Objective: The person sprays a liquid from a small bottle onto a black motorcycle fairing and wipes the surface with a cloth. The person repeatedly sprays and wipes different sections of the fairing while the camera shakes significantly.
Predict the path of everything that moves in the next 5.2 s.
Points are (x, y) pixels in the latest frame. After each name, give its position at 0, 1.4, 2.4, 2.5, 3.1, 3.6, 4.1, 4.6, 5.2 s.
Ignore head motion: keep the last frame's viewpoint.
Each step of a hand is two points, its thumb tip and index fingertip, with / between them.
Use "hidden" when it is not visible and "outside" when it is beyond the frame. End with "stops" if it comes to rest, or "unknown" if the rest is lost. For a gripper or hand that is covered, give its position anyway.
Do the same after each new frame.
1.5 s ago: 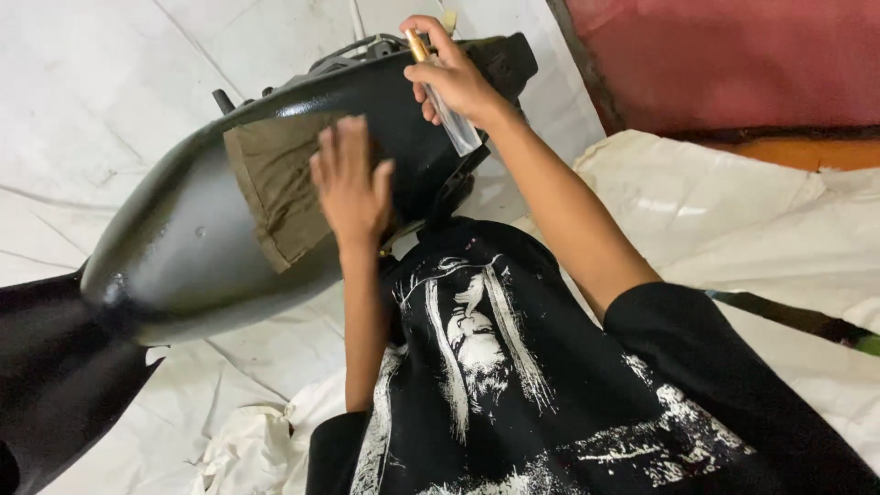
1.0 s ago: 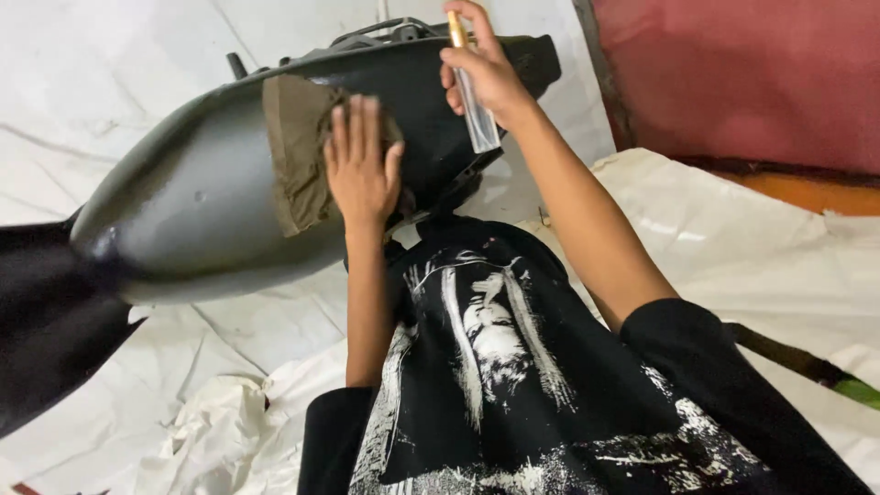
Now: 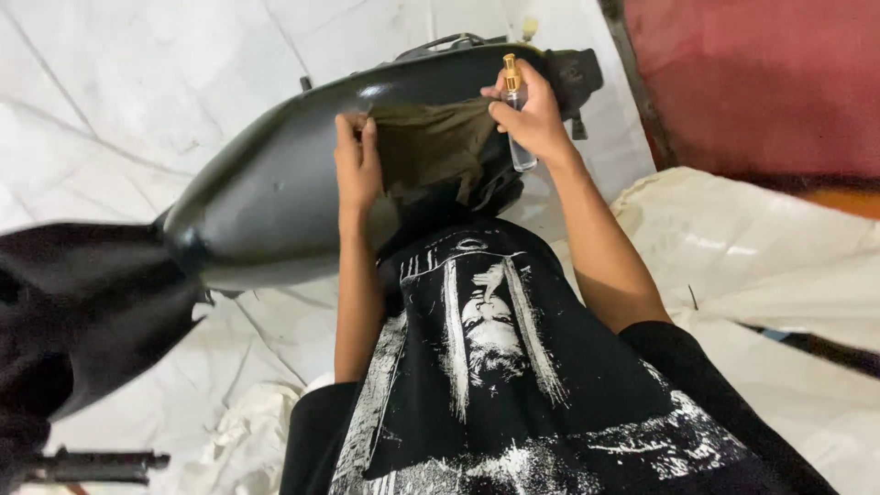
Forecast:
olive brown cloth: (429, 148) (389, 139) (424, 120) (426, 122) (407, 154) (398, 170) (374, 169) (340, 182) (290, 196)
small clear spray bottle with gold top: (517, 114) (520, 80) (575, 217) (575, 221) (572, 227) (563, 223) (507, 128) (495, 97) (507, 91)
left hand: (366, 126)/(364, 128) (470, 129)/(448, 84) (508, 119)/(504, 78) (494, 137)/(491, 94) (428, 147)/(394, 114) (395, 163)/(364, 136) (375, 166)/(335, 144) (363, 169)/(323, 149) (295, 180)/(249, 166)
right hand: (493, 107)/(497, 91) (509, 57)/(510, 51) (572, 196)/(572, 201) (571, 195)/(572, 201) (562, 207)/(568, 210) (554, 202)/(557, 206) (486, 104)/(494, 98) (471, 71)/(479, 73) (486, 66)/(491, 69)

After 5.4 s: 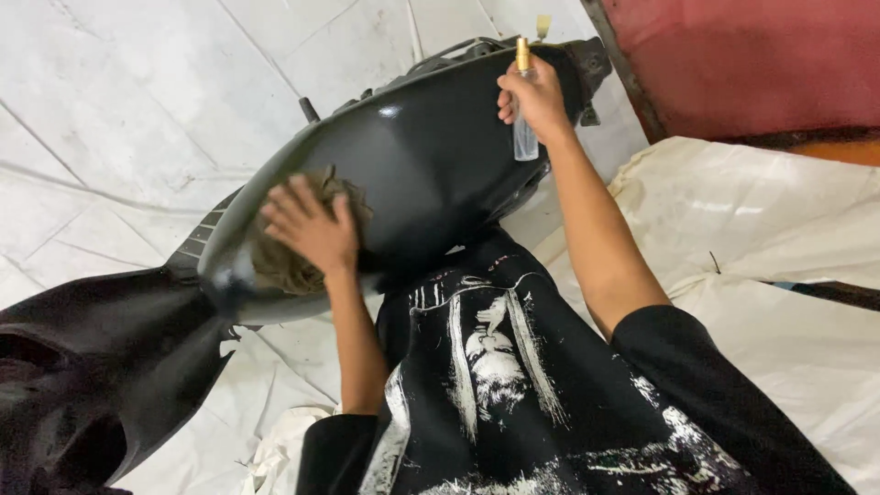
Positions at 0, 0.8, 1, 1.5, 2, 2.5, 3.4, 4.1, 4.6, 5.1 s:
olive brown cloth: (308, 234) (283, 230) (302, 219) (293, 216) (276, 237) (277, 242) (282, 253) (278, 257) (278, 257) (286, 258)
small clear spray bottle with gold top: (524, 100) (530, 104) (531, 102) (527, 109) (526, 113) (529, 116) (525, 110) (511, 116) (505, 123) (503, 125)
left hand: (343, 197)/(296, 182) (305, 201)/(252, 198) (374, 181)/(333, 153) (371, 183)/(340, 149) (346, 204)/(308, 177) (341, 222)/(298, 200) (362, 230)/(318, 205) (338, 229)/(297, 211) (361, 225)/(323, 200) (363, 229)/(326, 203)
right hand: (503, 80)/(509, 79) (515, 77)/(516, 78) (514, 77)/(516, 76) (507, 86)/(512, 90) (506, 87)/(513, 88) (508, 89)/(514, 90) (507, 82)/(515, 82) (491, 95)/(500, 92) (483, 98)/(491, 99) (479, 102)/(487, 102)

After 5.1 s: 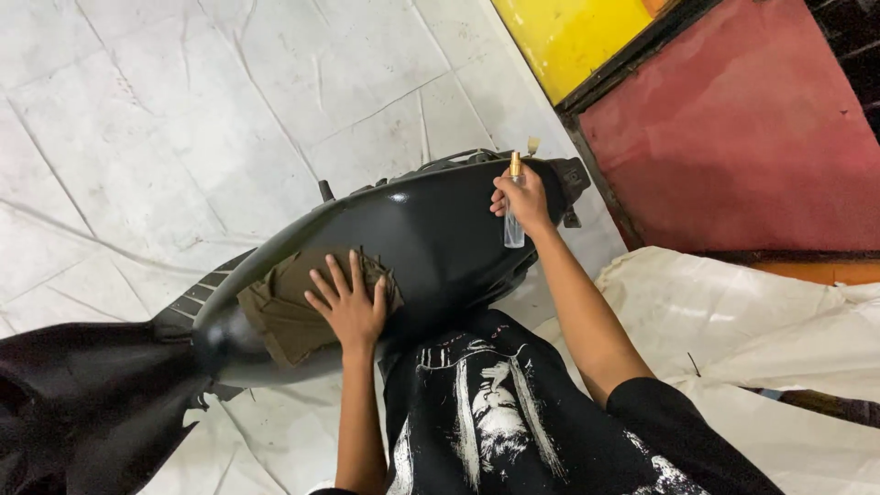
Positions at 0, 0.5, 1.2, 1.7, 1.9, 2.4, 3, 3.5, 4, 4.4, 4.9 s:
olive brown cloth: (305, 302) (312, 301) (321, 304) (324, 301) (312, 299) (331, 297) (318, 297) (318, 305) (334, 302) (325, 303) (317, 309)
left hand: (380, 281)/(349, 255) (378, 275)/(347, 250) (385, 284)/(362, 256) (352, 277)/(324, 252) (368, 275)/(338, 251) (397, 282)/(375, 252) (342, 273)/(303, 256) (382, 281)/(348, 255) (403, 290)/(367, 257) (383, 284)/(370, 256) (350, 297)/(328, 271)
right hand: (495, 180)/(501, 181) (493, 186)/(498, 178) (475, 193)/(477, 166) (477, 193)/(479, 179) (478, 196)/(480, 184) (481, 194)/(483, 182) (483, 191)/(484, 181) (484, 192)/(486, 183) (487, 188)/(489, 178) stops

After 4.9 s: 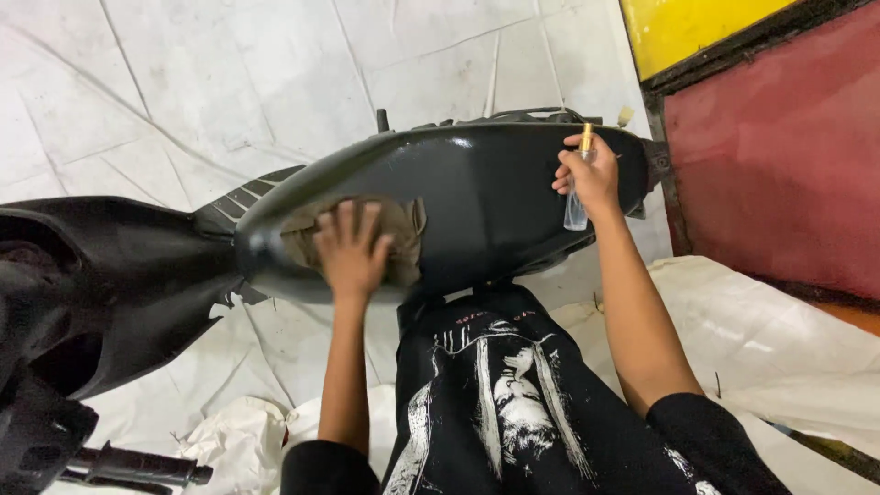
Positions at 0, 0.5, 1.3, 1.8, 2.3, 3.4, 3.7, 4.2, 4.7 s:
olive brown cloth: (352, 242) (341, 242) (327, 255) (328, 248) (330, 263) (317, 269) (303, 261) (295, 254) (327, 200)
small clear spray bottle with gold top: (579, 179) (582, 173) (582, 165) (570, 171) (357, 200) (493, 199) (548, 170) (536, 172) (539, 182)
left hand: (387, 238)/(371, 206) (363, 228)/(335, 203) (360, 232)/(327, 215) (394, 234)/(376, 207) (344, 256)/(316, 238) (380, 249)/(357, 227) (339, 234)/(310, 217) (383, 227)/(360, 201) (420, 230)/(408, 195)
right hand: (562, 152)/(567, 142) (566, 148)/(571, 138) (571, 148)/(597, 94) (557, 144)/(569, 111) (347, 204)/(335, 183) (481, 166)/(490, 141) (548, 125)/(555, 109) (534, 131)/(544, 112) (532, 140)/(543, 118)

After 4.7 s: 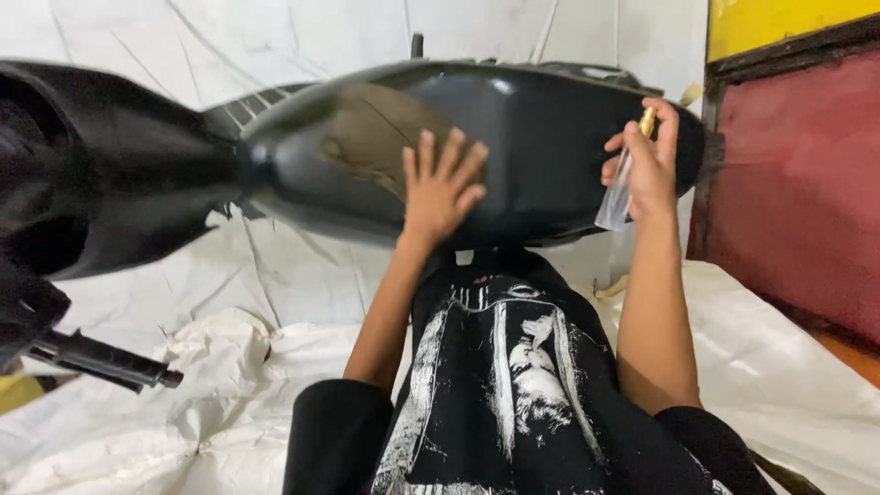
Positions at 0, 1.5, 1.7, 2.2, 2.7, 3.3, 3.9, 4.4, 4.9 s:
olive brown cloth: (393, 140) (405, 144) (404, 131) (443, 103) (419, 98) (416, 94) (411, 104) (409, 112) (403, 116)
small clear spray bottle with gold top: (626, 170) (587, 248) (589, 213) (594, 148) (596, 142) (593, 137) (593, 139) (590, 143) (586, 144)
left hand: (481, 193)/(479, 153) (431, 139)/(417, 102) (464, 153)/(461, 113) (489, 140)/(502, 102) (459, 123)/(457, 75) (474, 143)/(470, 86) (461, 131)/(444, 74) (463, 155)/(451, 97) (435, 137)/(417, 82)
right hand: (634, 123)/(650, 101) (602, 207)/(614, 187) (599, 167)/(614, 146) (604, 102)/(623, 83) (616, 95)/(633, 79) (608, 93)/(623, 73) (608, 94)/(625, 75) (606, 97)/(621, 78) (593, 99)/(616, 77)

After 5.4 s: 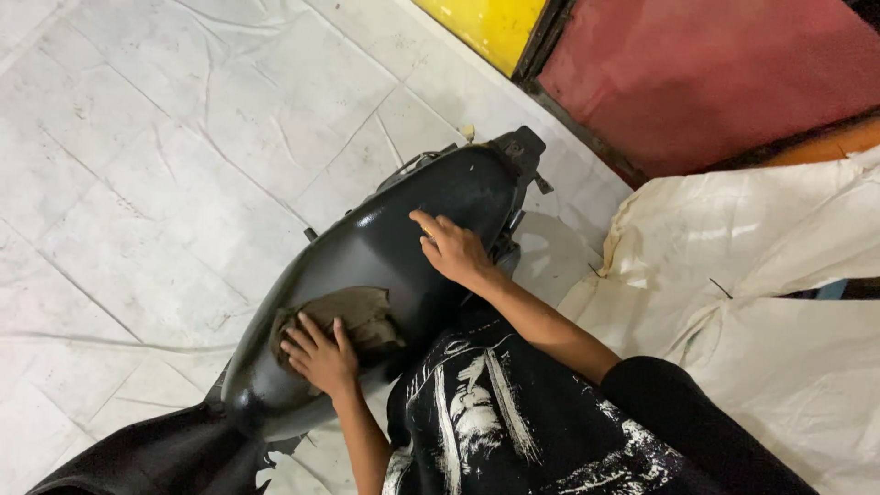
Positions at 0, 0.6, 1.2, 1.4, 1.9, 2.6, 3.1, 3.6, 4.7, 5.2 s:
olive brown cloth: (341, 327) (331, 344) (320, 356) (328, 358) (304, 369) (336, 288) (339, 320) (325, 346) (349, 334) (360, 346)
small clear spray bottle with gold top: (429, 234) (455, 239) (457, 247) (457, 250) (458, 256) (473, 206) (468, 215) (459, 232) (455, 253) (466, 253)
left hand: (346, 318)/(306, 310) (376, 320)/(336, 308) (381, 324)/(340, 311) (340, 345)/(300, 341) (328, 346)/(290, 344) (379, 305)/(355, 276) (373, 310)/(327, 293) (345, 318)/(300, 324) (373, 316)/(356, 305) (356, 324)/(315, 328)
right hand: (425, 239)/(411, 212) (450, 237)/(438, 220) (404, 257)/(390, 246) (398, 242)/(383, 232) (450, 253)/(441, 238) (457, 183)/(464, 157) (452, 190)/(459, 165) (438, 217)/(437, 188) (423, 243)/(416, 215) (436, 240)/(428, 213)

